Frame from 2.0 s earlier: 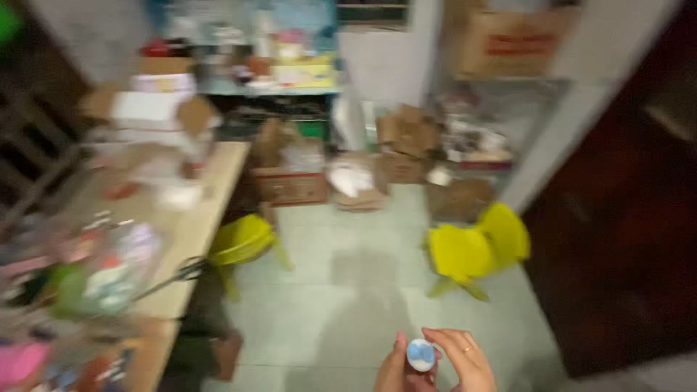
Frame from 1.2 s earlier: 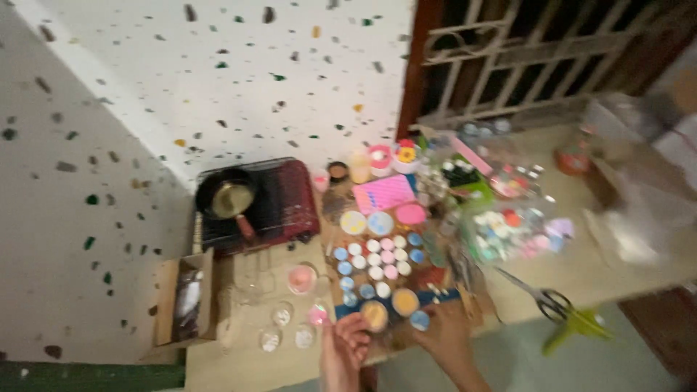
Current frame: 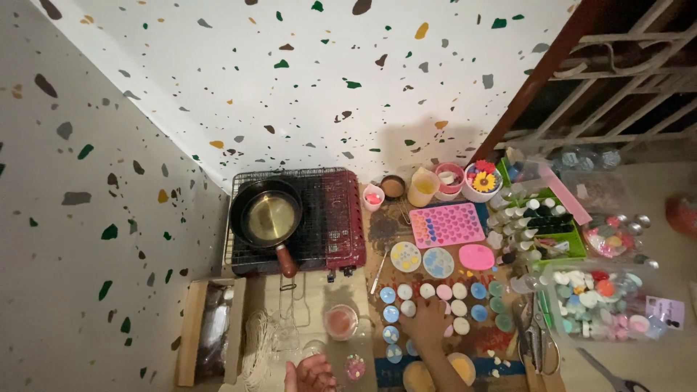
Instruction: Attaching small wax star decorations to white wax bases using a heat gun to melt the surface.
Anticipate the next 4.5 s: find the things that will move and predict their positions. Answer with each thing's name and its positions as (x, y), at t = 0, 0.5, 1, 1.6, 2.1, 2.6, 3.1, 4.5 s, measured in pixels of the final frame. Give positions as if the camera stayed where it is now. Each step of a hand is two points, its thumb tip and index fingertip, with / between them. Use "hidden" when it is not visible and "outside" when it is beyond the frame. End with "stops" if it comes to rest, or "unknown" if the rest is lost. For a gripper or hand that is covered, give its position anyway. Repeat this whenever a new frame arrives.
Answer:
white wax tealight: (408, 308) (427, 309) outside outside (497, 384) (443, 361) (440, 358) (383, 349)
left hand: (286, 363)/(323, 358) (335, 344)/(349, 341) (444, 385)/(462, 352) (456, 384)/(459, 352) (404, 341)/(403, 345) (420, 348)/(444, 345) (421, 350)/(436, 336) (361, 331)/(387, 331)
right hand: (401, 314)/(418, 299) (416, 324)/(433, 302) outside/(491, 370) outside/(487, 376) outside/(495, 368) outside/(455, 347) outside/(440, 362) (421, 272)/(454, 252)

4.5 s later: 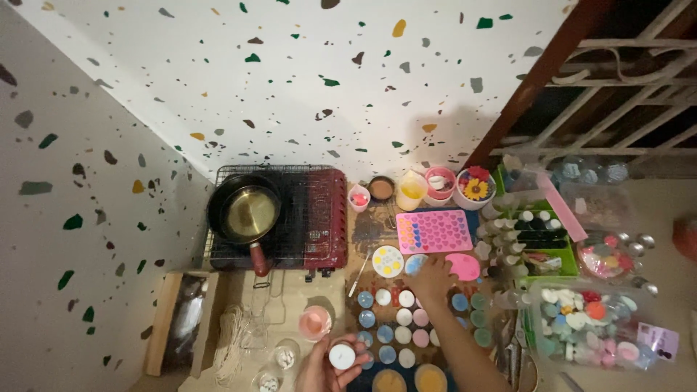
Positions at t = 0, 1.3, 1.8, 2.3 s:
round silicone mold with blue wax shapes: (418, 266) (405, 381) outside outside
left hand: (323, 336)/(352, 337) (384, 377)/(387, 363) outside outside
right hand: (399, 277)/(435, 258) outside/(416, 336) outside outside/(424, 389)

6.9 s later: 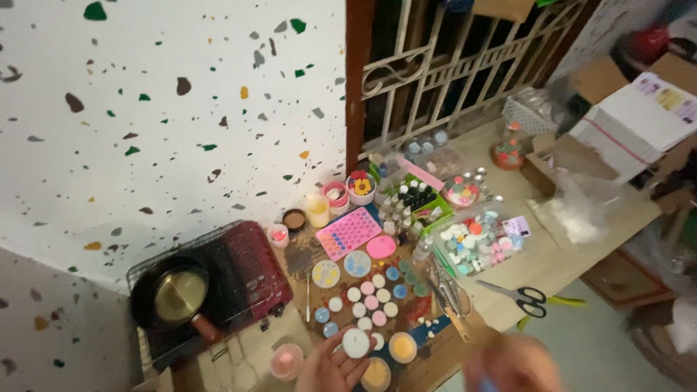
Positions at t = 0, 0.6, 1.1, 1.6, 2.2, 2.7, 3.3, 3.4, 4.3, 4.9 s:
white wax tealight: (355, 343) (356, 348) (339, 351) (345, 376) (348, 342) (340, 316) stops
round silicone mold with blue wax shapes: (357, 264) (357, 264) (357, 264) (357, 264) (357, 264) (357, 264) (357, 264) (354, 262) (352, 269) (370, 325)
small blue wax heart: (487, 384) (451, 342) (441, 269) hidden hidden hidden hidden hidden hidden hidden
left hand: (328, 339)/(350, 328) (329, 343)/(352, 332) (311, 354)/(336, 340) (314, 387)/(339, 368) (320, 352)/(339, 341) (311, 384)/(329, 370) (305, 390)/(322, 376) (304, 388)/(322, 376) (332, 346)/(338, 337) (366, 345)/(360, 326)
right hand: (487, 362)/(483, 361) (453, 361)/(451, 335) (437, 278)/(442, 266) (394, 260)/(397, 251) (352, 355)/(343, 333) (341, 327)/(342, 300) (350, 290)/(354, 276) (348, 277)/(362, 248) (349, 292)/(356, 247) (392, 344)/(396, 323)

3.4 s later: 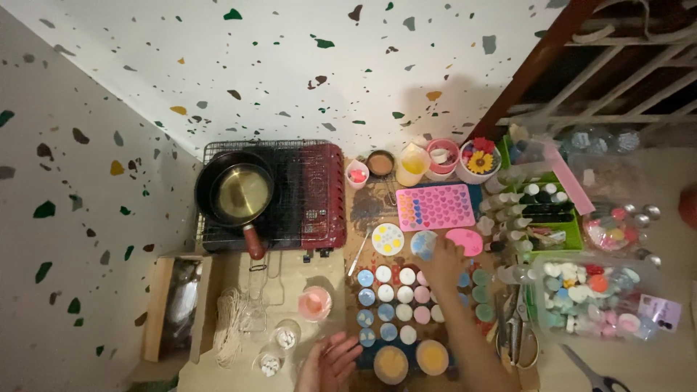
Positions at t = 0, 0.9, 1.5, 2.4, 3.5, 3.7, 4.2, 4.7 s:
round silicone mold with blue wax shapes: (426, 245) (425, 265) (422, 365) outside (411, 390) (412, 378) (410, 274) (418, 254)
small blue wax star: hidden hidden (407, 349) outside outside (423, 385) (470, 362) (493, 351)
left hand: (322, 338)/(343, 336) (364, 326)/(374, 317) (403, 373)/(405, 344) outside/(400, 390) outside/(401, 377) (396, 380)/(397, 367) (396, 270)/(396, 271) (407, 251)/(401, 247)
right hand: (412, 256)/(443, 235) (409, 285)/(440, 242) outside/(457, 388) outside outside outside unknown

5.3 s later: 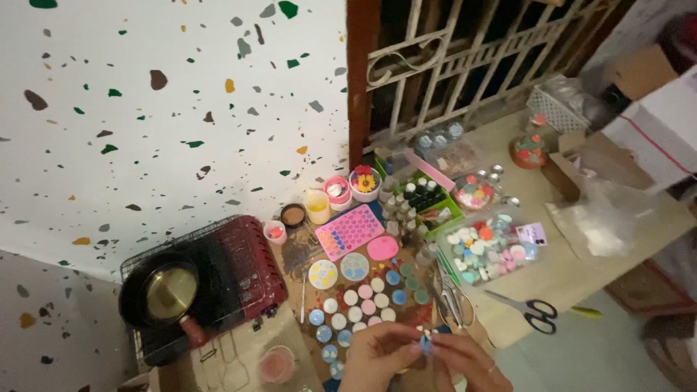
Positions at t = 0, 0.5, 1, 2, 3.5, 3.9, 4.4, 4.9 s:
white wax tealight: (330, 306) (330, 306) (330, 306) (330, 306) (340, 290) (380, 312) (388, 343) outside
small blue wax star: (425, 344) (438, 379) (429, 375) (395, 389) (430, 334) (390, 313) (390, 338) (422, 391)
left hand: (418, 351)/(418, 338) (433, 385)/(434, 374) (424, 376)/(426, 370) (376, 356)/(387, 358) (351, 299)/(336, 280) (391, 326)/(360, 290) (405, 360)/(356, 315) outside/(387, 365)
right hand: (430, 365)/(431, 352) (441, 382)/(436, 380) (436, 372)/(427, 378) outside/(392, 384) (434, 336)/(432, 331) (404, 317)/(398, 309) (402, 341)/(395, 334) outside/(438, 376)

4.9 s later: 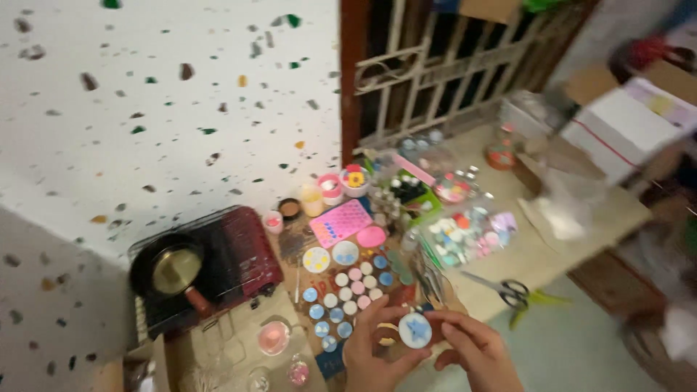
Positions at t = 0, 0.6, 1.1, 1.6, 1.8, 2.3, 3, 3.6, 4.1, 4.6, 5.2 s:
white wax tealight: (415, 330) outside outside outside outside outside hidden hidden hidden hidden hidden
small blue wax star: (416, 330) outside outside outside outside outside hidden hidden outside outside outside
left hand: (428, 350)/(385, 297) outside outside outside outside outside unknown
right hand: (446, 329)/(430, 317) outside outside outside unknown

